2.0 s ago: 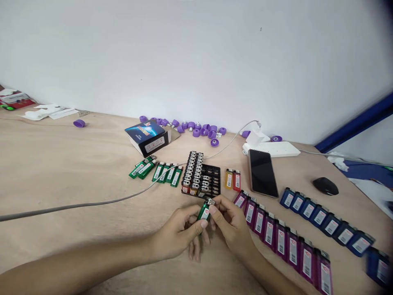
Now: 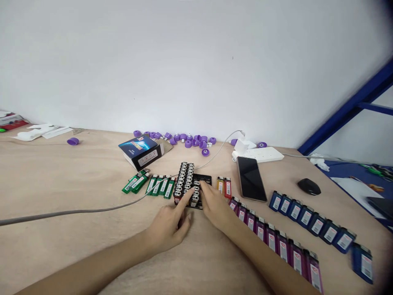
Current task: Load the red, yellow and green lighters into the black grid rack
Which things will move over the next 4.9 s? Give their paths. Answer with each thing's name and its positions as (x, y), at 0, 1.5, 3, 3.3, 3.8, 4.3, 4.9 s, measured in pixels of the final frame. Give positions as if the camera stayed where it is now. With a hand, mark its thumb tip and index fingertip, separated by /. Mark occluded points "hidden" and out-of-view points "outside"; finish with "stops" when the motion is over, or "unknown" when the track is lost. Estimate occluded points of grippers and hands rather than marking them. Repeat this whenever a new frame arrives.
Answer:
green lighter: (169, 188) (168, 201) (173, 223) (176, 223) (174, 218) (177, 217) (181, 215)
green lighter: (163, 187) (160, 198) (161, 218) (156, 215) (151, 218) (152, 219) (153, 212)
left hand: (189, 214)/(193, 186) (169, 216)/(167, 207) (165, 223)/(168, 210) (169, 206)/(168, 205) (164, 195)/(166, 207) (167, 199)/(172, 203) (170, 204)/(172, 204)
right hand: (202, 192)/(195, 192) (177, 239)/(180, 246) (178, 228)/(178, 210) (180, 229)/(180, 219) (182, 216)/(185, 233) (176, 215)/(173, 221) (182, 212)/(180, 219)

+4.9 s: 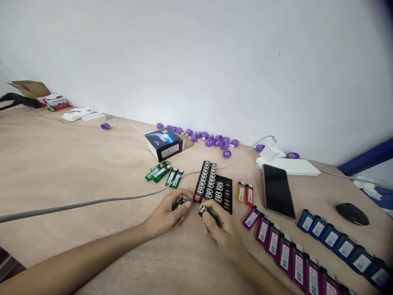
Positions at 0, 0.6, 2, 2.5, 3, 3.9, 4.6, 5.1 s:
green lighter: (209, 214) (241, 187) (219, 180) hidden hidden hidden hidden hidden
green lighter: (181, 204) (180, 203) (180, 201) (180, 215) (188, 229) (231, 176) (222, 179) hidden
left hand: (194, 199)/(193, 200) (193, 196)/(194, 200) (193, 196)/(192, 199) (188, 215)/(196, 198) (199, 227)/(193, 190) (197, 215)/(193, 184) (195, 218)/(197, 188) (181, 197)/(185, 191)
right hand: (205, 211)/(201, 217) (241, 173)/(240, 171) (223, 186)/(211, 178) (220, 216)/(211, 211) (196, 220)/(196, 223) (236, 172)/(236, 175) (226, 181)/(223, 185) (225, 183)/(216, 183)

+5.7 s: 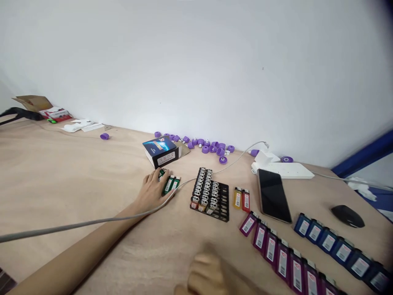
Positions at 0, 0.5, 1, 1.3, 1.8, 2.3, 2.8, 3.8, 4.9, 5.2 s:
green lighter: (174, 185) (183, 196) (182, 206) (184, 226) (194, 232) (217, 252) (236, 229) (235, 222) (221, 180) (220, 180)
green lighter: (169, 184) hidden hidden hidden hidden (189, 226) stops
left hand: (174, 188)/(171, 172) (176, 202)/(181, 187) (172, 216)/(178, 198) (181, 236)/(182, 215) (179, 241)/(187, 213) outside outside (232, 256)/(233, 237) (213, 210)/(219, 189) (212, 210)/(218, 189)

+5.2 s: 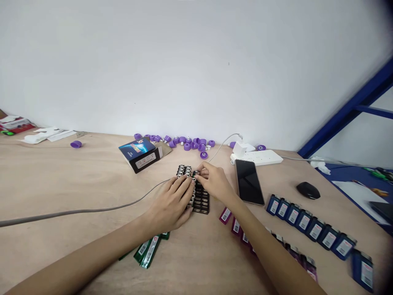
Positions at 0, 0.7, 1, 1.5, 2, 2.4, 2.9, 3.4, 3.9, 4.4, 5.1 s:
green lighter: (150, 252) (150, 252) (150, 252) (155, 253) (183, 268) (201, 249) (199, 250) (205, 256) (223, 230) (201, 171) (196, 174)
left hand: (191, 205)/(196, 184) (186, 197)/(191, 177) (178, 183)/(181, 173) (178, 184)/(181, 176) (174, 220)/(176, 229) (205, 259)/(205, 273) (203, 260)/(203, 275) (207, 271)/(213, 276) (207, 262)/(209, 252) (189, 214)/(196, 187) (185, 218)/(193, 192)
right hand: (196, 176)/(196, 174) (200, 178)/(199, 184) (162, 249)/(158, 230) (151, 255)/(156, 238) (176, 273)/(180, 271) (195, 242)/(201, 249) (206, 233)/(206, 243) (198, 238)/(203, 254) (222, 216)/(221, 220) (201, 165)/(204, 170) (199, 176)/(196, 181)

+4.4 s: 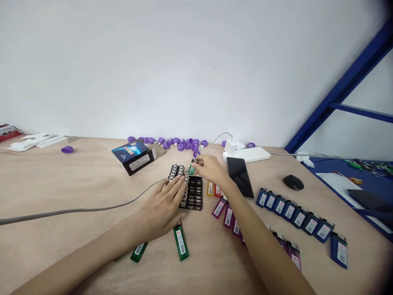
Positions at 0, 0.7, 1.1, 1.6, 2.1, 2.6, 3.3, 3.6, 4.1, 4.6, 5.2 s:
green lighter: (181, 242) (181, 242) (183, 247) (179, 245) (189, 255) (183, 244) (189, 240) (207, 177) (190, 170) (188, 171) hidden
left hand: (182, 211)/(189, 185) (178, 215)/(185, 189) (185, 258)/(182, 230) (179, 257)/(187, 220) (184, 267)/(207, 224) (175, 251)/(200, 213) (184, 250)/(200, 214) (176, 220)/(185, 189) (171, 216)/(184, 192) (170, 219)/(185, 191) (155, 189)/(161, 173)
right hand: (193, 164)/(196, 168) (192, 174)/(189, 179) (193, 176)/(187, 180) (198, 191)/(205, 206) (182, 229)/(183, 232) (186, 225)/(177, 217) (189, 221)/(191, 222) (207, 172)/(206, 172) (189, 170)/(186, 169) (193, 171)/(185, 175) (141, 253)/(142, 238)

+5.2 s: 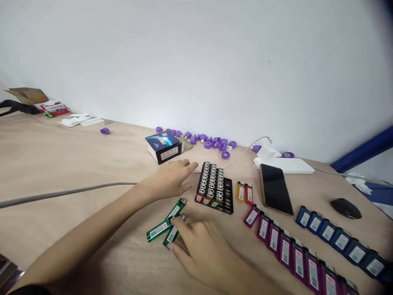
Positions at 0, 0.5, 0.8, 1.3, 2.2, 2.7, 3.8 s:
green lighter: (173, 234) (184, 233) (189, 245) (196, 244) (201, 230) (245, 173) (222, 170)
left hand: (189, 183)/(196, 169) (191, 184)/(196, 170) (192, 185)/(197, 172) (198, 186)/(200, 174) (193, 235)/(188, 228) (219, 200)/(221, 183) (210, 212)/(227, 188)
right hand: (176, 243)/(174, 228) (176, 242)/(186, 217) (186, 248)/(193, 228) (196, 235)/(201, 224) (202, 238)/(206, 220) (241, 172)/(245, 180) (226, 172)/(223, 178)

